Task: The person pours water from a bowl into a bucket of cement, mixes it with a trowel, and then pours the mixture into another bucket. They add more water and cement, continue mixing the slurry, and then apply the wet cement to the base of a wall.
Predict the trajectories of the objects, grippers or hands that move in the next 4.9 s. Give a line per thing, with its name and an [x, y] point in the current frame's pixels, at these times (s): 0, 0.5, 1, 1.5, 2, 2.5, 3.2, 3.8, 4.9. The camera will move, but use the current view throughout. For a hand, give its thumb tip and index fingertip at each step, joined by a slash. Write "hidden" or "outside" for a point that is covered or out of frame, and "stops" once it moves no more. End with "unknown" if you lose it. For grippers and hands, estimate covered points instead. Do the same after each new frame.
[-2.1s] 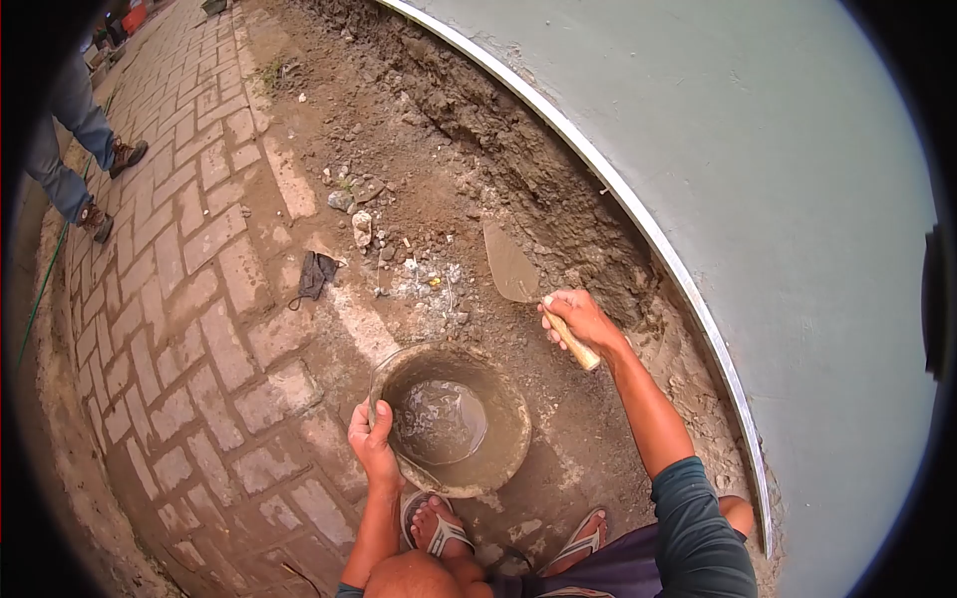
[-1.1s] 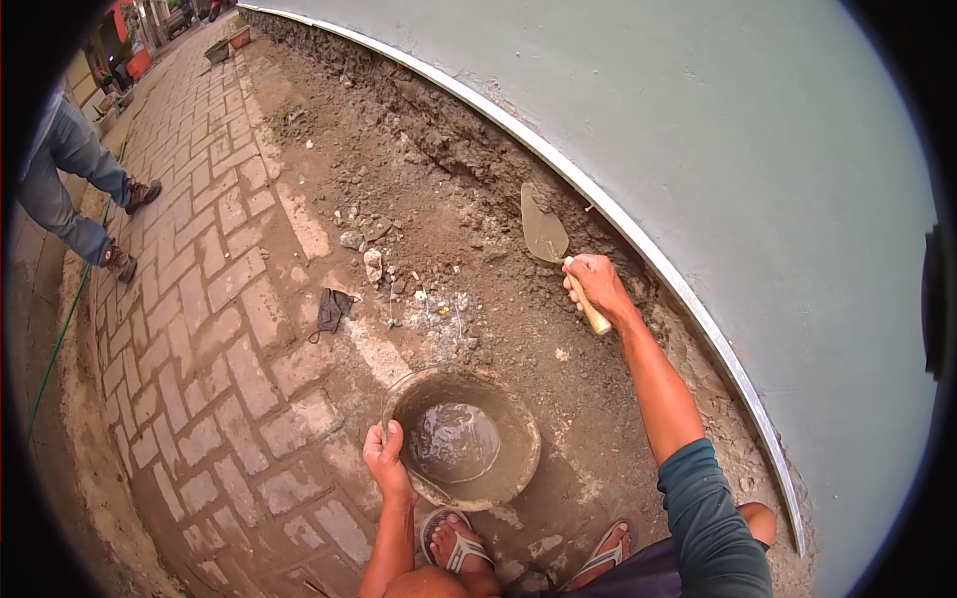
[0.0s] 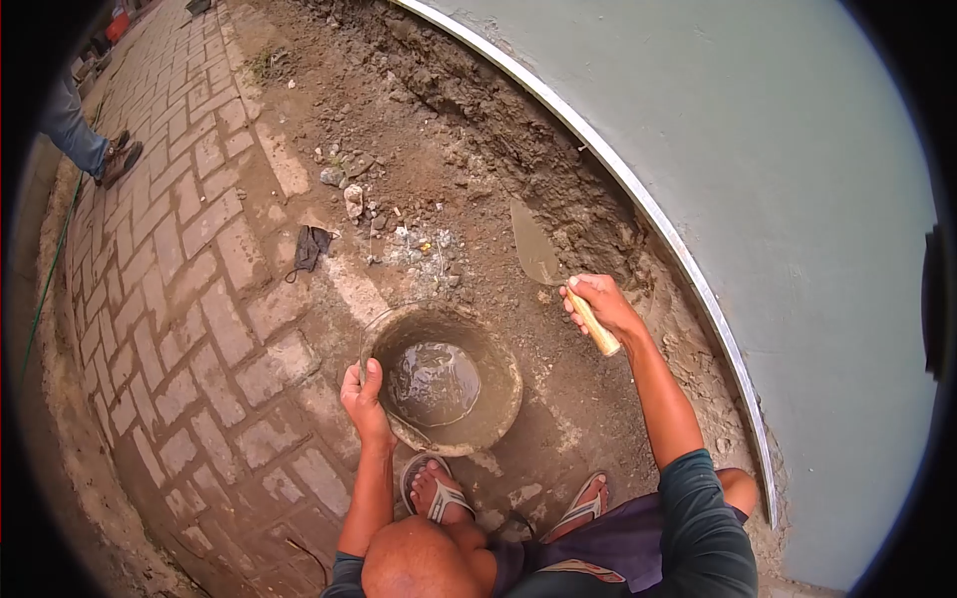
wooden-handled trowel: [550, 275] [541, 255] [541, 314] [577, 301] [517, 263] [541, 291] [575, 285] [575, 292] [608, 314]
right hand: [570, 273]/[565, 290] [547, 255]/[546, 270] [577, 309]/[573, 323] [601, 306]/[593, 318] [531, 255]/[523, 270] [557, 286]/[548, 299] [582, 291]/[580, 305] [585, 296]/[584, 312] [620, 322]/[616, 335]

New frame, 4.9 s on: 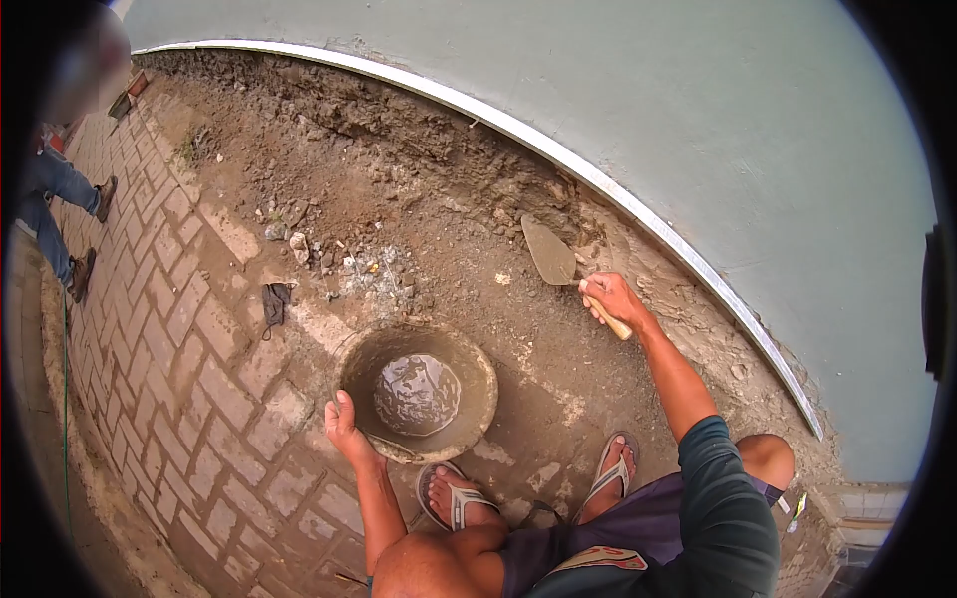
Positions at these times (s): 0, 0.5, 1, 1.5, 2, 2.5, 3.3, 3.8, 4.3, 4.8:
cement-coated bucket: [416, 392] [415, 390] [411, 391] [409, 390] [407, 392] [407, 390] [439, 385] [466, 400] [456, 399] [471, 388]
wooden-handled trowel: [567, 277] [524, 292] [450, 227] [473, 201] [476, 190] [401, 175] [462, 358] [499, 404] [592, 263] [516, 341]
left hand: [339, 386]/[347, 387] [337, 385]/[345, 395] [337, 385]/[345, 395] [340, 386]/[346, 391] [338, 386]/[343, 385] [343, 390]/[346, 383] [403, 357]/[385, 341] [417, 386]/[405, 368] [394, 382]/[394, 395] [429, 360]/[415, 347]
right hand: [580, 281]/[583, 295] [550, 300]/[554, 308] [472, 213]/[472, 232] [482, 198]/[491, 214] [484, 203]/[493, 212] [424, 165]/[427, 184] [490, 371]/[488, 367] [526, 407]/[544, 411] [621, 264]/[609, 287] [546, 365]/[552, 356]

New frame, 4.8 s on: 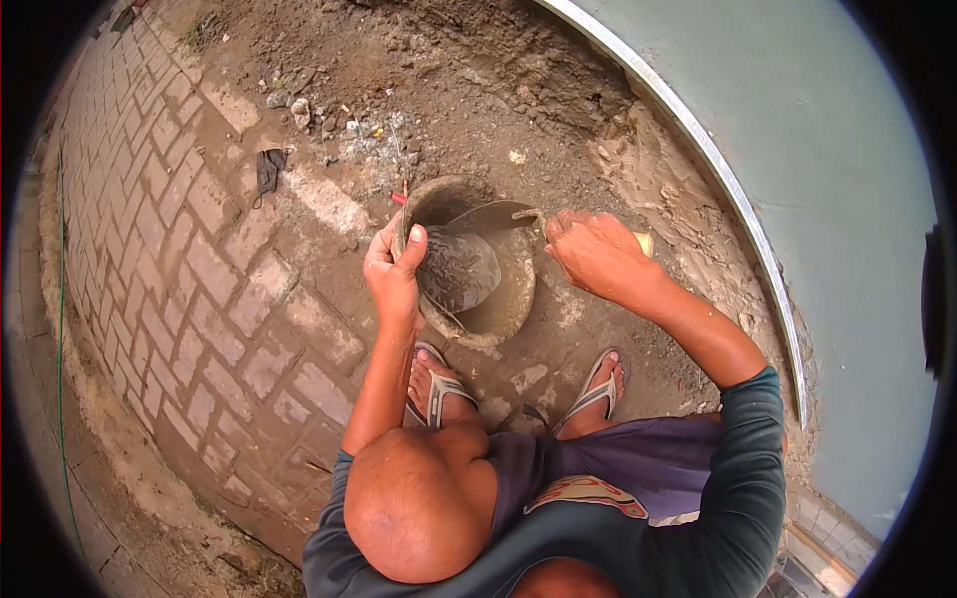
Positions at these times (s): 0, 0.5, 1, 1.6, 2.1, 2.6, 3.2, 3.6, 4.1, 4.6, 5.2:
cement-coated bucket: [465, 262] [463, 268] [432, 270] [348, 243] [352, 246] [358, 248] [355, 248] [353, 250] [352, 241] [355, 244] [346, 249]
wooden-handled trowel: [523, 217] [498, 297] [478, 272] [433, 124] [499, 145] [495, 119] [516, 94] [455, 122] [463, 171] [417, 235] [372, 222]
left hand: [421, 223]/[409, 210] [423, 230]/[410, 213] [359, 251]/[364, 250] [279, 258]/[283, 255] [286, 261]/[290, 257] [288, 264]/[294, 262] [287, 263]/[293, 262] [286, 264]/[294, 266] [292, 242]/[295, 238] [303, 238]/[298, 225] [287, 270]/[291, 260]
right hand: [554, 249]/[562, 241] [523, 286]/[539, 283] [510, 275]/[534, 282] [465, 104]/[471, 130] [513, 138]/[520, 155] [503, 112]/[505, 129] [524, 100]/[529, 119] [485, 92]/[493, 121] [496, 181]/[505, 175] [430, 223]/[437, 217] [398, 208]/[429, 216]

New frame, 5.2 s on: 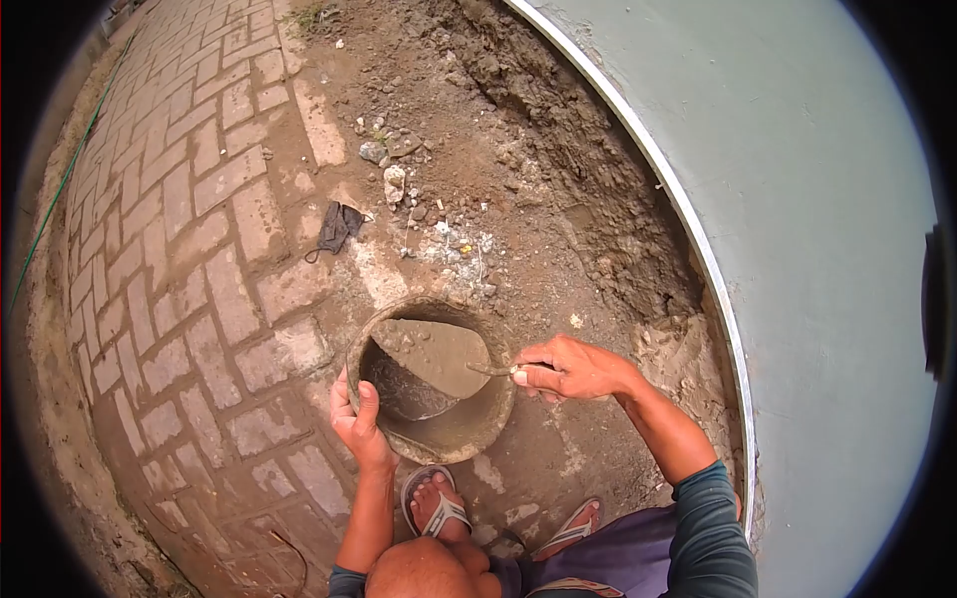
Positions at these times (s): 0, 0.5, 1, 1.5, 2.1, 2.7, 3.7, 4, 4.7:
cement-coated bucket: [432, 380] [430, 375] [426, 375] [430, 372] [450, 387] [428, 370] [383, 324] [385, 333] [380, 331]
wooden-handled trowel: [476, 369] [555, 125] [527, 199] [532, 222] [490, 364] [478, 382] [512, 195] [509, 137] [540, 142]
left hand: [363, 378]/[358, 360] [361, 379]/[358, 367] [353, 379]/[349, 366] [361, 371]/[361, 370] [421, 370]/[396, 335] [343, 361]/[345, 344] [316, 326]/[313, 316] [310, 334]/[309, 328] [308, 331]/[306, 321]
right hand: [515, 373]/[530, 382] [580, 131]/[566, 149] [541, 199]/[535, 213] [556, 238]/[559, 250] [513, 364]/[520, 362] [516, 395]/[524, 385] [534, 199]/[531, 212] [513, 136]/[510, 150] [547, 146]/[544, 163]

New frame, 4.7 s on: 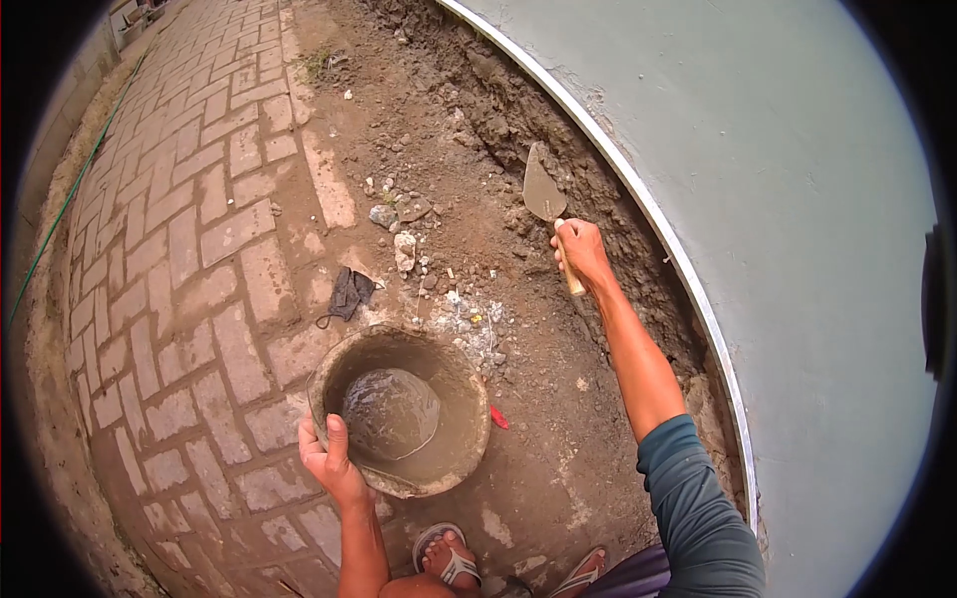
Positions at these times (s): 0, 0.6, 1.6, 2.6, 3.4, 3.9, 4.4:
cement-coated bucket: [401, 411] [402, 413] [533, 481] [497, 476] [484, 471] [502, 477] [510, 479]
wooden-handled trowel: [550, 214] [523, 259] [552, 433] [616, 419] [614, 399] [631, 410] [670, 398]
left hand: [330, 411]/[325, 398] [329, 411]/[326, 401] [516, 463]/[492, 427] [443, 457]/[429, 438] [429, 450]/[403, 428] [444, 447]/[438, 449] [463, 446]/[454, 445]
right hand: [557, 218]/[554, 235] [560, 240]/[554, 264] [571, 458]/[571, 455] [643, 419]/[631, 432] [629, 398]/[622, 410] [646, 425]/[639, 433] [695, 410]/[678, 418]

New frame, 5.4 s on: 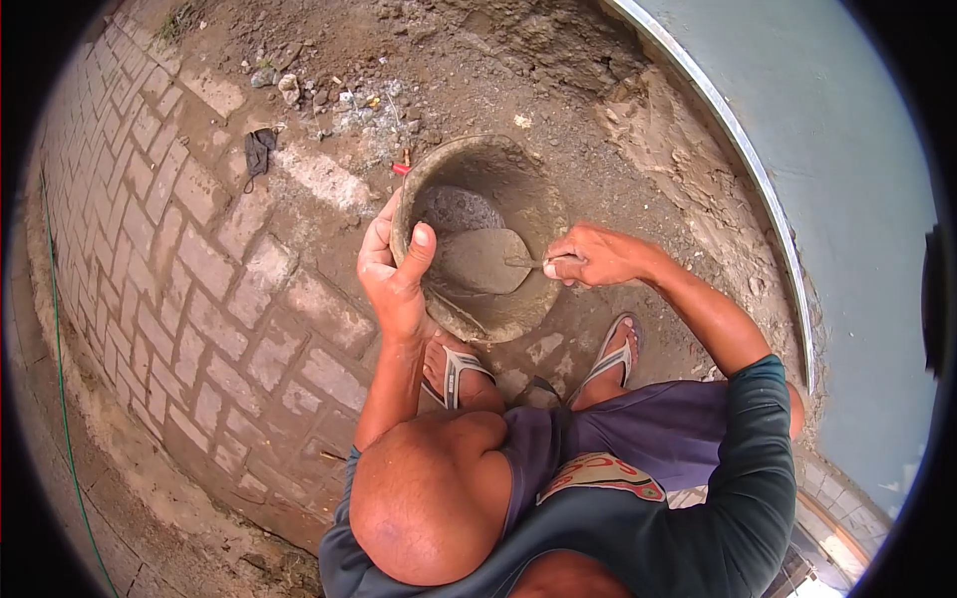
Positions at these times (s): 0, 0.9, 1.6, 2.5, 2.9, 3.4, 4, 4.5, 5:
cement-coated bucket: [478, 239] [468, 226] [520, 251] [498, 211] [516, 216] [551, 222] [494, 206] [523, 207] [549, 216]
wooden-handled trowel: [516, 262] [589, 171] [538, 280] [653, 203] [558, 175] [559, 264] [610, 218] [636, 186] [562, 254]
left hand: [426, 219]/[414, 206] [418, 196]/[407, 181] [491, 223]/[474, 196] [444, 184]/[436, 182] [501, 192]/[477, 161] [530, 202]/[512, 192] [446, 187]/[429, 165] [506, 182]/[483, 156] [531, 197]/[506, 196]
right hand: [547, 270]/[569, 273] [629, 205]/[637, 197] [574, 287]/[587, 300] [680, 216]/[683, 239] [586, 220]/[589, 206] [588, 270]/[598, 280] [651, 217]/[640, 238] [668, 225]/[673, 208] [593, 257]/[602, 258]

